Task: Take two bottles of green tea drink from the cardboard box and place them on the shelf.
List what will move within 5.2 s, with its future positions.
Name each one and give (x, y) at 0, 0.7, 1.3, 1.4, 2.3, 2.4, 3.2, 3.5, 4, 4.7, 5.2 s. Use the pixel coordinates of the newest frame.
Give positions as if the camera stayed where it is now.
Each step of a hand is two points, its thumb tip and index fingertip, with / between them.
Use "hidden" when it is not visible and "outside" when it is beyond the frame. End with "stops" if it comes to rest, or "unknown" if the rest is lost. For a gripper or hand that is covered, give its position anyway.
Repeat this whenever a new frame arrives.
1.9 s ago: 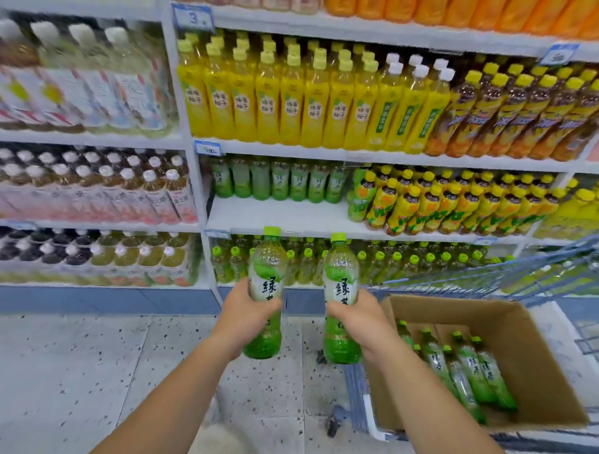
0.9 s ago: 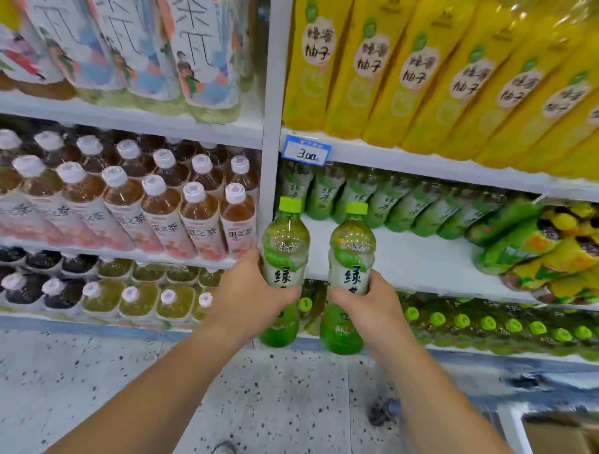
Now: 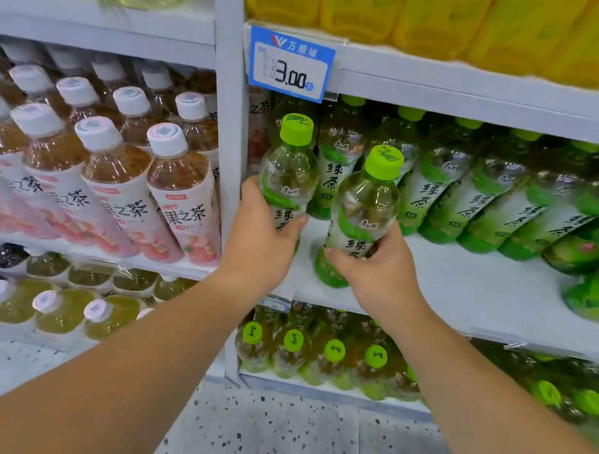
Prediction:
green tea bottle: (284, 192) (291, 185) (284, 174) (284, 174) (285, 173) (286, 174) (281, 192) stops
green tea bottle: (358, 220) (352, 202) (338, 183) (338, 181) (340, 181) (340, 182) (333, 193) stops
left hand: (302, 214)/(276, 184) (297, 245)/(266, 217) (288, 233)/(258, 210) (289, 233)/(259, 208) (290, 234)/(261, 219) (291, 235)/(264, 223) (288, 304)/(270, 283) (332, 445)/(304, 390) unknown
right hand: (324, 251)/(352, 219) (328, 262)/(344, 239) (320, 242)/(342, 217) (320, 239)/(343, 214) (322, 242)/(346, 216) (322, 242)/(344, 218) (360, 312)/(360, 294) outside/(446, 408) unknown

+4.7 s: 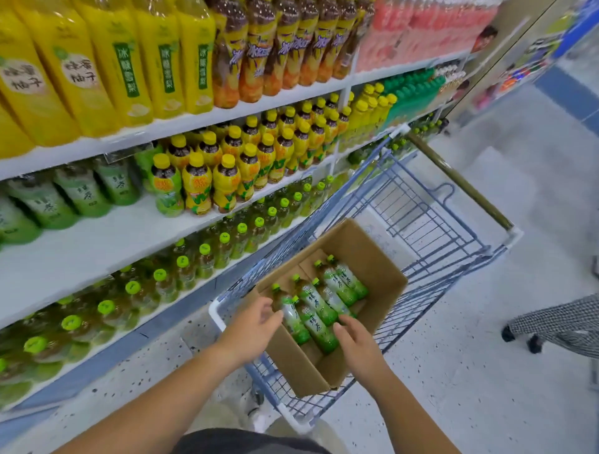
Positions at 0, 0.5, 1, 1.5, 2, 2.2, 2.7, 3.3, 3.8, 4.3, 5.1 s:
green tea bottle: (290, 314) (290, 314) (290, 314) (287, 313) (286, 317) (286, 331) (295, 323) (314, 318) (280, 351) (160, 380) outside
green tea bottle: (315, 301) (315, 301) (315, 301) (315, 301) (317, 298) (315, 299) (325, 304) (351, 311) (344, 340) (244, 366) outside
left hand: (283, 308)/(276, 298) (323, 296)/(306, 295) (309, 314)/(303, 316) (300, 319)/(277, 316) (299, 325)/(279, 323) (300, 333)/(279, 337) (308, 326)/(291, 326) (325, 327)/(320, 328) (303, 363)/(284, 351) (194, 390)/(168, 383) outside
right hand: (337, 323)/(339, 315) (361, 311)/(360, 308) (336, 303)/(335, 299) (320, 307)/(323, 305) (314, 308)/(322, 303) (309, 308)/(318, 302) (317, 311)/(324, 310) (337, 317)/(341, 317) (323, 337)/(325, 334) (231, 357)/(242, 353) (22, 322)/(32, 315)

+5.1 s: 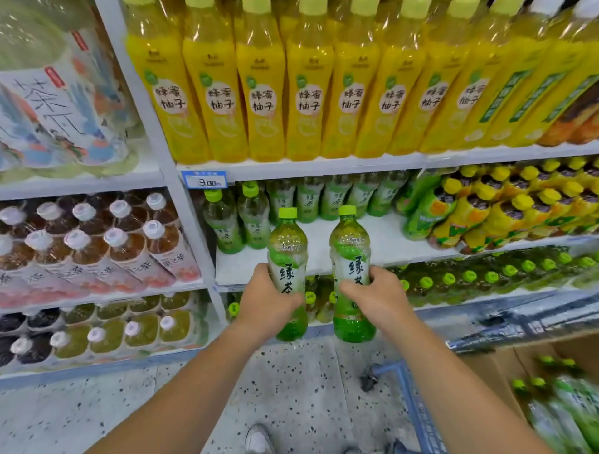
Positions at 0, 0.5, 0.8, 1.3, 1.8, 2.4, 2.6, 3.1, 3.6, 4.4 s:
green tea bottle: (288, 275) (292, 237) (291, 226) (289, 220) (288, 210) (284, 206) (284, 206) (284, 206) (285, 210) (287, 216)
green tea bottle: (352, 274) (337, 236) (334, 222) (332, 221) (325, 209) (317, 202) (316, 203) (316, 203) (318, 206) (316, 213)
left hand: (303, 295)/(282, 274) (304, 253)/(293, 237) (304, 244)/(294, 231) (300, 250)/(283, 237) (294, 247)/(280, 241) (290, 241)/(283, 248) (290, 241)/(283, 247) (288, 241)/(282, 248) (293, 240)/(280, 251) (300, 277)/(290, 273)
right hand: (340, 287)/(345, 285) (329, 250)/(336, 243) (322, 242)/(328, 227) (319, 254)/(327, 237) (313, 243)/(319, 228) (306, 238)/(317, 221) (306, 237)/(316, 222) (305, 238)/(316, 223) (309, 240)/(314, 223) (333, 270)/(337, 264)

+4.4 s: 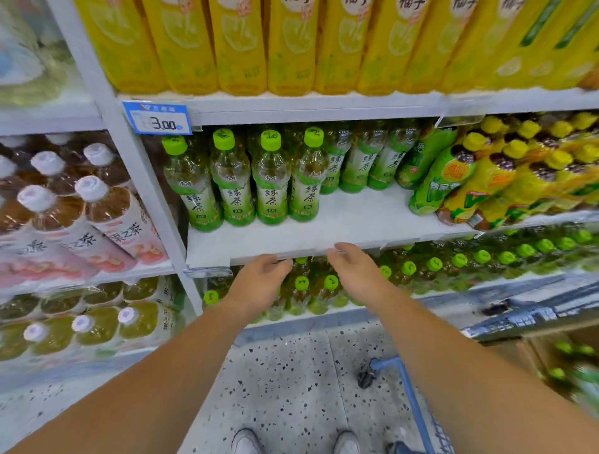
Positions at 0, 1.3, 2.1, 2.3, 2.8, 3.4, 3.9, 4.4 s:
green tea bottle: hidden outside outside outside (569, 431) (550, 434) (597, 425) outside
green tea bottle: hidden hidden outside outside outside (586, 428) outside outside
left hand: (290, 254)/(277, 251) outside outside outside (574, 441)/(562, 434) (562, 438)/(535, 431) outside/(594, 426) outside
right hand: (330, 245)/(335, 241) outside outside outside outside (585, 446)/(586, 431) outside outside

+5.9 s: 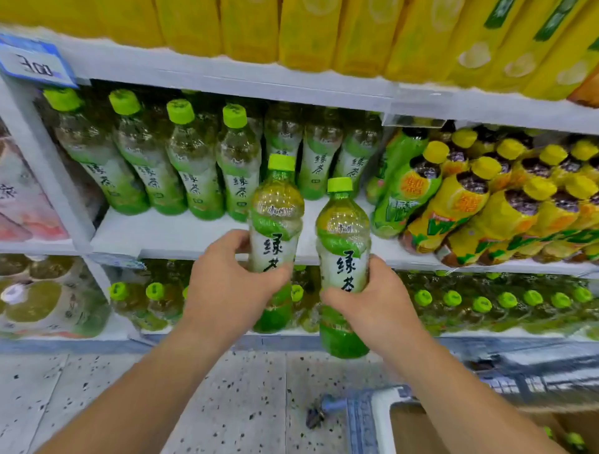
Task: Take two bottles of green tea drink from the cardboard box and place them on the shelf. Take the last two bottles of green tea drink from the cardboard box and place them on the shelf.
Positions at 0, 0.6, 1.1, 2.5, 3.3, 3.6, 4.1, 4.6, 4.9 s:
green tea bottle: (274, 243) (282, 180) (278, 182) (282, 162) (283, 166) (289, 172) stops
green tea bottle: (343, 269) (335, 191) (338, 196) (327, 169) (326, 170) (324, 175) stops
left hand: (292, 260)/(273, 243) (293, 204)/(278, 195) (289, 219)/(277, 209) (282, 212)/(266, 206) (280, 206)/(259, 203) (280, 211)/(268, 214) (244, 270)/(254, 263) outside/(262, 438) outside
right hand: (323, 291)/(338, 269) (310, 215)/(330, 195) (310, 225)/(334, 198) (308, 218)/(319, 197) (308, 214)/(322, 198) (321, 215)/(331, 213) (339, 302)/(343, 291) outside outside

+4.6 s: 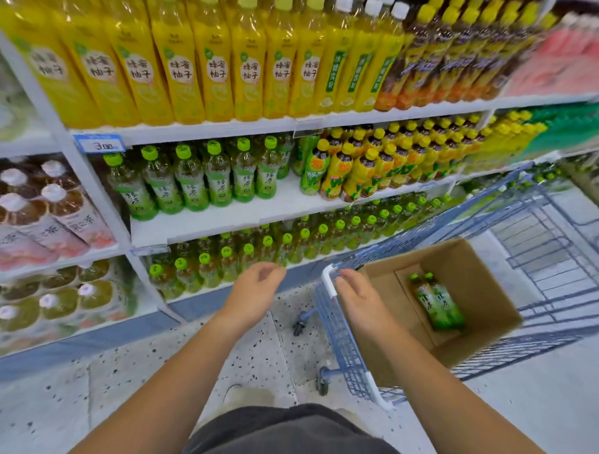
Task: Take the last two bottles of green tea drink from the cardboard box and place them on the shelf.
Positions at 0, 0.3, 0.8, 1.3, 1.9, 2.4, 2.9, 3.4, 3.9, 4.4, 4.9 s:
green tea bottle: (429, 302) (429, 302) (429, 302) (429, 302) (431, 300) (422, 307) (408, 314) (415, 311) (401, 336) (326, 348) (276, 257)
green tea bottle: (445, 301) (445, 301) (445, 301) (445, 301) (446, 298) (444, 299) (439, 309) (449, 302) (462, 316) (388, 318) (321, 240)
left hand: (285, 263)/(281, 262) (353, 283)/(342, 277) (444, 301)/(427, 297) (438, 301)/(420, 300) (439, 306)/(434, 300) (433, 311)/(424, 306) (422, 318)/(415, 313) (435, 318)/(427, 314) (424, 341)/(414, 331) (351, 352)/(330, 338) (301, 261)/(277, 247)
right hand: (341, 278)/(341, 270) (414, 314)/(411, 301) (495, 319)/(484, 313) (466, 299)/(464, 298) (451, 303)/(452, 301) (441, 306)/(447, 301) (439, 317)/(436, 313) (446, 311)/(450, 306) (459, 328)/(460, 319) (380, 330)/(379, 316) (313, 251)/(315, 241)

